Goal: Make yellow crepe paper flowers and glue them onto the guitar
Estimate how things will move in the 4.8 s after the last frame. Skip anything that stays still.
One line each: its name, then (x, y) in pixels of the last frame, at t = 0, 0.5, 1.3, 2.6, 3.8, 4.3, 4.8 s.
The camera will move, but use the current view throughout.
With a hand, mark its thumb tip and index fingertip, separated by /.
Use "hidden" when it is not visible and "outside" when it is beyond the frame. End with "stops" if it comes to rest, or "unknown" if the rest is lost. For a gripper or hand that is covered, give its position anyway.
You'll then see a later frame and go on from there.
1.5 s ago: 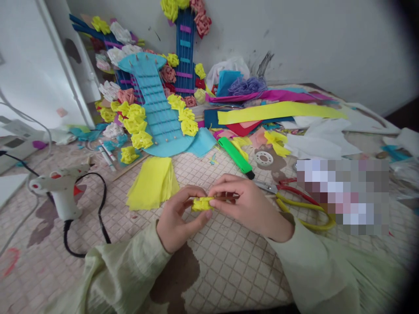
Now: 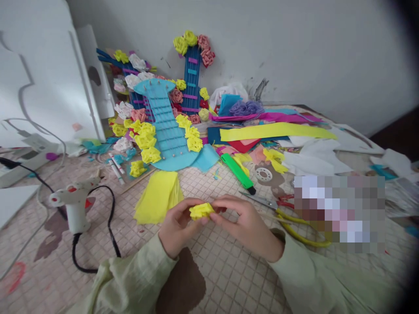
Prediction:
yellow crepe paper flower: (201, 210) (200, 213) (208, 215) (210, 213) (210, 214) (216, 199) (249, 171)
left hand: (208, 220)/(205, 206) (205, 216)/(207, 210) (208, 223)/(208, 199) (208, 222)/(205, 201) (204, 212)/(206, 204) (204, 213)/(202, 210) unknown
right hand: (212, 216)/(208, 212) (212, 218)/(209, 217) (211, 215)/(207, 205) (213, 206)/(211, 208) (213, 204)/(211, 204) (225, 193)/(221, 188) (260, 172)/(258, 169)

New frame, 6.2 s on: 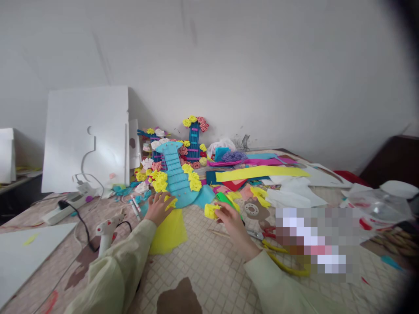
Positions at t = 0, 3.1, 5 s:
yellow crepe paper flower: (211, 211) (196, 218) (196, 218)
yellow crepe paper flower: (169, 202) (179, 226) hidden
white hot glue gun: (107, 230) (107, 230) (220, 224)
left hand: (171, 206)/(176, 199) (187, 229)/(187, 214) unknown
right hand: (216, 209)/(215, 206) (219, 223)/(214, 219) (212, 241)/(206, 250)

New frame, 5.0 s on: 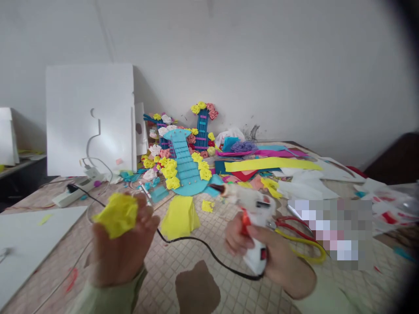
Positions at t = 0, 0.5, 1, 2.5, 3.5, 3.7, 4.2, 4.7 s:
yellow crepe paper flower: hidden (196, 192) (200, 198) (203, 200) (200, 202) (199, 198) (181, 191) (183, 190)
white hot glue gun: (254, 212) (250, 185) hidden (241, 210) (242, 206) (244, 201) (248, 198) (250, 195)
right hand: (248, 228)/(241, 237) (244, 196)/(240, 200) unknown

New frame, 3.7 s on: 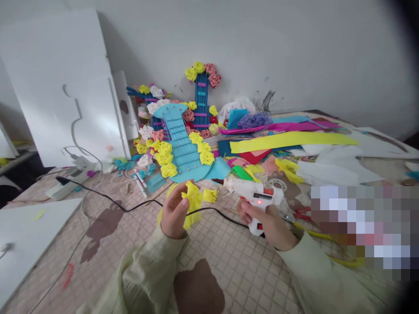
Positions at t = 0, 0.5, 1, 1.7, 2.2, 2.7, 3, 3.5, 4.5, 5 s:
yellow crepe paper flower: (192, 196) (173, 183) (177, 180) stops
white hot glue gun: (255, 195) (260, 191) (263, 188) (261, 189) (260, 188) (258, 188) (257, 188) (258, 189) (264, 186) (270, 182)
left hand: (185, 200)/(189, 185) (178, 189)/(173, 177) (178, 184)/(183, 176) (178, 180)/(181, 175) (175, 179)/(171, 172) (177, 178)/(169, 175) (178, 178)/(170, 174) (170, 175)/(165, 171) unknown
right hand: (241, 204)/(247, 218) (246, 196)/(244, 207) (249, 193)/(245, 203) (248, 194)/(244, 204) (248, 193)/(244, 204) (246, 193)/(243, 203) (244, 193)/(241, 204) (245, 195)/(242, 207) (249, 191)/(245, 200) (256, 187)/(254, 187)

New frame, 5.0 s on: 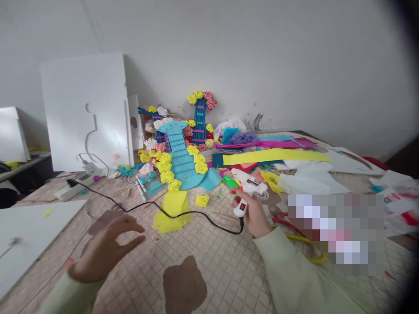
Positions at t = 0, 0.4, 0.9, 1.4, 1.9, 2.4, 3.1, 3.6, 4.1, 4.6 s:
yellow crepe paper flower: (202, 201) (203, 201) (195, 199) (186, 198) (189, 202) (189, 203) (188, 204) (187, 203) (186, 201) (190, 183)
white hot glue gun: (247, 187) (241, 190) (243, 192) (232, 207) (230, 208) (231, 210) (231, 210) (230, 210) (229, 207) (247, 190)
right hand: (237, 191)/(236, 191) (232, 200)/(230, 200) (232, 202)/(228, 205) (222, 214)/(222, 224) (220, 217)/(224, 227) (220, 221)/(226, 229) (220, 220)/(227, 230) (219, 219)/(226, 229) (219, 216)/(224, 224) (238, 193)/(238, 205)

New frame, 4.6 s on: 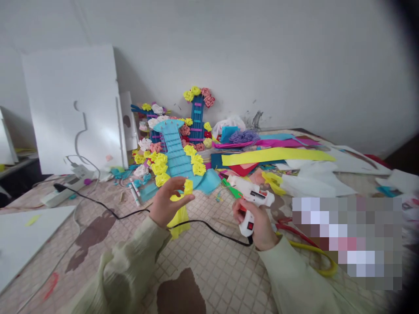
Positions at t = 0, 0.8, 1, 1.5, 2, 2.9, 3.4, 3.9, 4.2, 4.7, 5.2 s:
yellow crepe paper flower: (187, 188) (198, 177) stops
left hand: (194, 195)/(187, 180) (200, 182)/(202, 181) (200, 178)/(200, 180) (199, 177)/(199, 180) (199, 177)/(195, 168) (201, 192)/(208, 195) unknown
right hand: (240, 199)/(240, 213) (247, 196)/(245, 208) (247, 196)/(244, 208) (246, 195)/(243, 207) (245, 196)/(242, 207) (245, 197)/(243, 208) (245, 195)/(244, 200) stops

